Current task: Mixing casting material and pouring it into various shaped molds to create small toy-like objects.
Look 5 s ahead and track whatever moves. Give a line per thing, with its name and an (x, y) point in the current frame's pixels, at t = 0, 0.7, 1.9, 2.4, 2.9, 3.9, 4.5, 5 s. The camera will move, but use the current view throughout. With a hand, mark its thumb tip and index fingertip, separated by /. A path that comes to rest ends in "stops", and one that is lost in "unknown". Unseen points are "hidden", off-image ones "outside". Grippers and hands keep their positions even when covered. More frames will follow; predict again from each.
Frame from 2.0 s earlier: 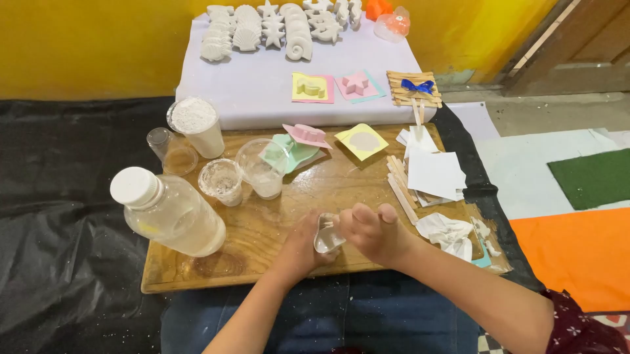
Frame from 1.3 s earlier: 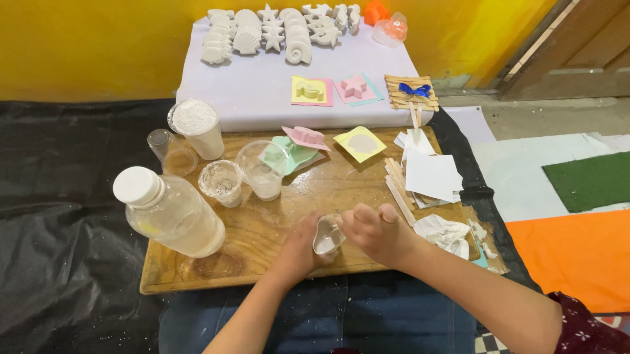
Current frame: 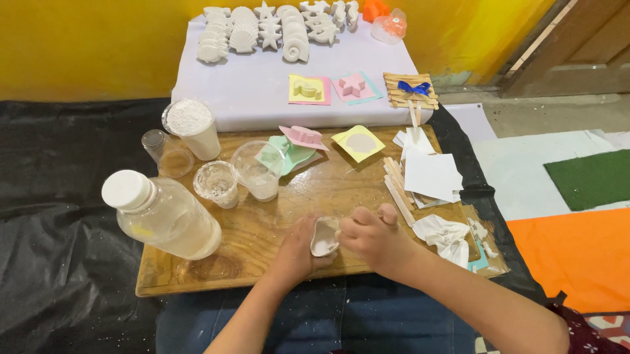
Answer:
small stirring spoon: (335, 234) (331, 240) (330, 245) (332, 241) (321, 242) (325, 238) (334, 236) (343, 227)
right hand: (356, 224)/(357, 236) (349, 228)/(349, 245) (351, 227)/(352, 245) (365, 220)/(365, 242) (334, 230)/(337, 243) (336, 227)/(342, 238) (351, 229)/(349, 231) (282, 155)/(292, 150)

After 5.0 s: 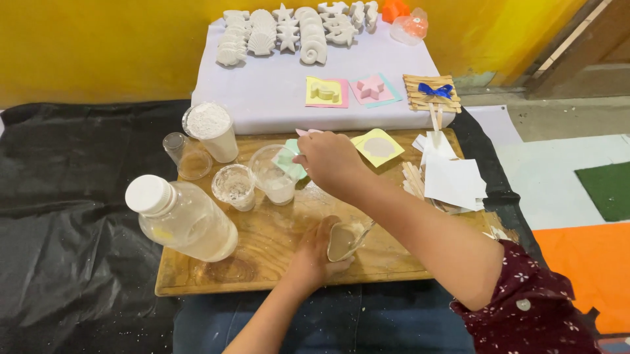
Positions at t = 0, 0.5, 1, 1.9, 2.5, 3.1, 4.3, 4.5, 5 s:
small stirring spoon: (359, 239) (359, 239) (359, 239) (359, 239) (359, 239) (356, 238) (340, 237) (348, 243) (349, 245)
clear plastic scooping spoon: (271, 172) (259, 177) (263, 175) (361, 195) (339, 177) hidden hidden hidden hidden
right hand: (299, 159)/(309, 155) (304, 158)/(304, 171) (305, 156)/(308, 163) (404, 166)/(405, 178) (381, 164)/(385, 172) (355, 214)/(369, 206) (356, 224)/(360, 236) (370, 226)/(367, 240) (373, 224)/(371, 236)

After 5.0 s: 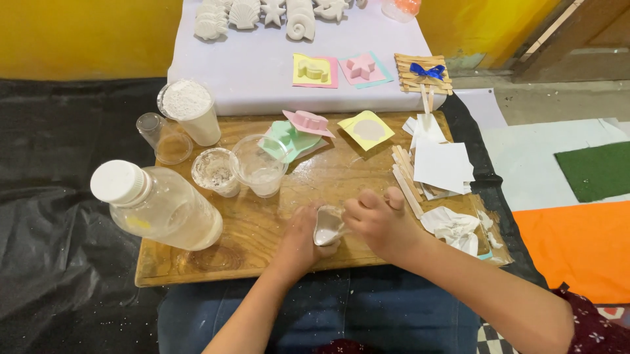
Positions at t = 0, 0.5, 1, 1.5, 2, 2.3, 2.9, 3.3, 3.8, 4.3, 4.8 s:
small stirring spoon: (338, 230) (340, 231) (336, 218) (321, 214) (327, 227) (331, 234) (331, 223) (322, 223) (327, 229) (332, 234) (331, 240)
right hand: (363, 208)/(360, 221) (363, 208)/(366, 226) (365, 209)/(355, 222) (329, 210)/(339, 224) (343, 218)/(342, 239) (357, 222)/(351, 239) (347, 212)/(349, 225) (332, 219)/(339, 233) (327, 218)/(334, 230) (336, 221)/(343, 228) (337, 221)/(346, 232)

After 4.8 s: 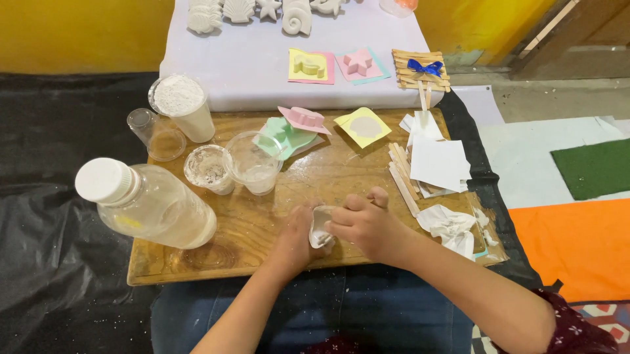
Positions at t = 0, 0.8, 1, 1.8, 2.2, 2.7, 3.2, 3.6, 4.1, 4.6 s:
small stirring spoon: (326, 237) (332, 233) (324, 227) (344, 209) (344, 209) (344, 209) (334, 220) (323, 228) (325, 229) (328, 231)
pink fish-shaped mold: (304, 120) (304, 120) (304, 120) (304, 117) (302, 112) (333, 164) (332, 176) stops
right hand: (332, 218)/(341, 229) (355, 211)/(356, 226) (338, 215)/(343, 225) (331, 141)/(325, 133) (322, 122)/(322, 125) (357, 157)/(356, 161) (379, 215)/(360, 219) (332, 220)/(343, 226) (345, 222)/(345, 226) (350, 221)/(348, 227)

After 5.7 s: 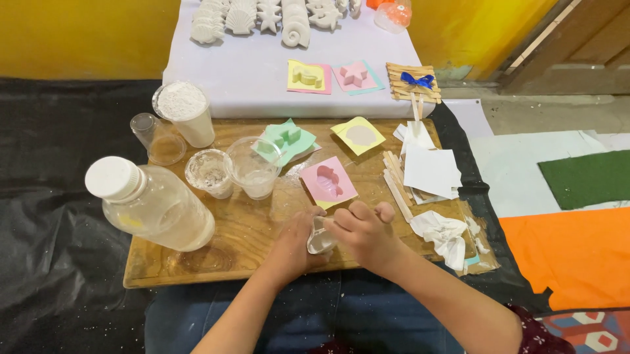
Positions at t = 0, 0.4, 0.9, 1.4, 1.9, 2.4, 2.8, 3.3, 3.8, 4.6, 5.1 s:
small clear plastic mixing cup: (320, 237) (321, 237) (321, 236) (322, 237) (322, 236) (323, 235) (323, 236) (321, 236) (321, 236) (317, 232) (309, 207)
small stirring spoon: (321, 231) (323, 241) (321, 240) (324, 242) (328, 242) (337, 232) (333, 221) (327, 219) (328, 221) (322, 220) (317, 191)
left hand: (326, 258)/(322, 215) (326, 257)/(324, 215) (328, 259)/(324, 216) (326, 254)/(324, 215) (329, 258)/(325, 216) (329, 253)/(323, 213) (328, 254)/(323, 212) (328, 253)/(325, 213) (326, 257)/(323, 215) (324, 251)/(315, 209) (313, 227)/(307, 190)
right hand: (351, 217)/(354, 232) (350, 231)/(355, 248) (351, 227)/(353, 245) (344, 235)/(346, 248) (354, 225)/(359, 244) (380, 244)/(366, 247) (377, 225)/(359, 241) (360, 219)/(351, 236) (355, 218)/(353, 228) (338, 215)/(338, 223) (331, 179)/(333, 184)

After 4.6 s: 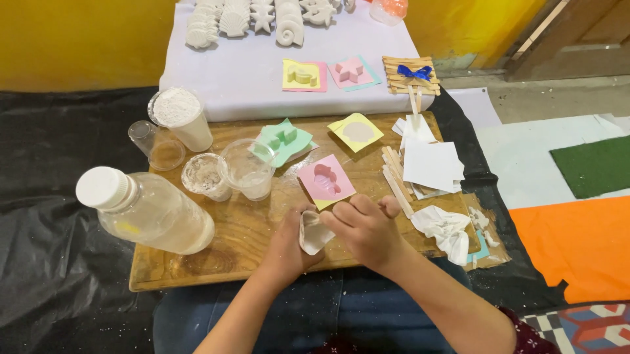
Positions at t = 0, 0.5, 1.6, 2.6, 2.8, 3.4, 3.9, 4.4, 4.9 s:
small clear plastic mixing cup: (314, 232) (305, 207) (310, 185) (319, 181) (317, 181) (321, 179) (323, 177) (328, 177) (332, 173)
small stirring spoon: (316, 220) (308, 192) (321, 176) (333, 170) (333, 172) (336, 170) (337, 173) (346, 171) (348, 176)
left hand: (321, 250)/(311, 209) (309, 227)/(303, 190) (312, 206)/(301, 177) (308, 203)/(301, 177) (304, 203)/(298, 178) (306, 197)/(301, 173) (301, 192)/(299, 170) (303, 187)/(311, 166) (303, 182)/(316, 162)
right hand: (333, 214)/(334, 222) (325, 178)/(327, 184) (327, 170)/(326, 177) (334, 168)/(330, 168) (337, 172)/(332, 175) (341, 165)/(336, 167) (347, 170)/(342, 173) (354, 170)/(350, 171) (371, 176)/(361, 177)

